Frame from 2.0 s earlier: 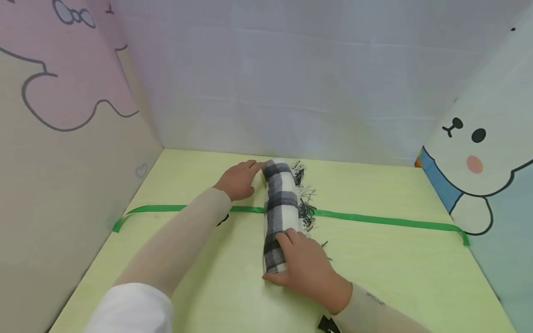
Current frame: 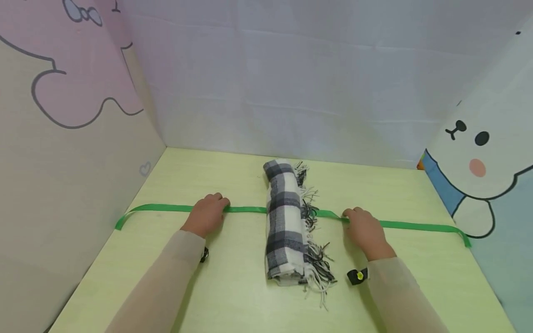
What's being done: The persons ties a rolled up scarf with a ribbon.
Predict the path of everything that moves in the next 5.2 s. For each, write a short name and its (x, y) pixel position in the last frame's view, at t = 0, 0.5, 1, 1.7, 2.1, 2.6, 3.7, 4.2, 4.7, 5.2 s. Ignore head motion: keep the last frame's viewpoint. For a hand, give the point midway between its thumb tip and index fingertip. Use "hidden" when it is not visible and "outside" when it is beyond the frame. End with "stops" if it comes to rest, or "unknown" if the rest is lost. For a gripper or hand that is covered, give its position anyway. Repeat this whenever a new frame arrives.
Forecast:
left hand: (224, 209) (219, 208) (217, 208) (218, 195) (223, 197) (236, 207) (236, 190) (232, 184) (217, 180) (210, 184)
right hand: (345, 221) (351, 222) (357, 213) (355, 200) (357, 202) (354, 202) (363, 205) (359, 203) (373, 198) (377, 196)

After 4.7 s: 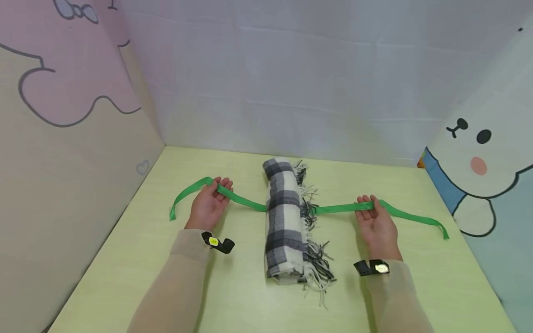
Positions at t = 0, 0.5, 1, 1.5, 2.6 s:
green ribbon: (260, 206) (260, 206) (260, 209) (259, 210) (284, 191)
left hand: (216, 179) (209, 182) (209, 184) (238, 182) (289, 182)
right hand: (373, 197) (378, 195) (375, 195) (348, 190) (303, 184)

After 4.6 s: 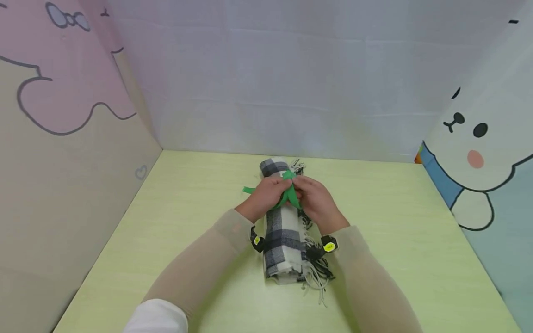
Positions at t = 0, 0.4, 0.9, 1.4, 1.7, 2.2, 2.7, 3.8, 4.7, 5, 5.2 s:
left hand: (294, 185) (287, 180) (267, 174) (246, 170) (238, 169) (222, 167) (216, 179) (211, 184) (194, 186) (193, 189) (190, 192)
right hand: (290, 179) (299, 175) (311, 172) (321, 172) (327, 170) (347, 170) (352, 178) (353, 182) (368, 182) (368, 189) (367, 194)

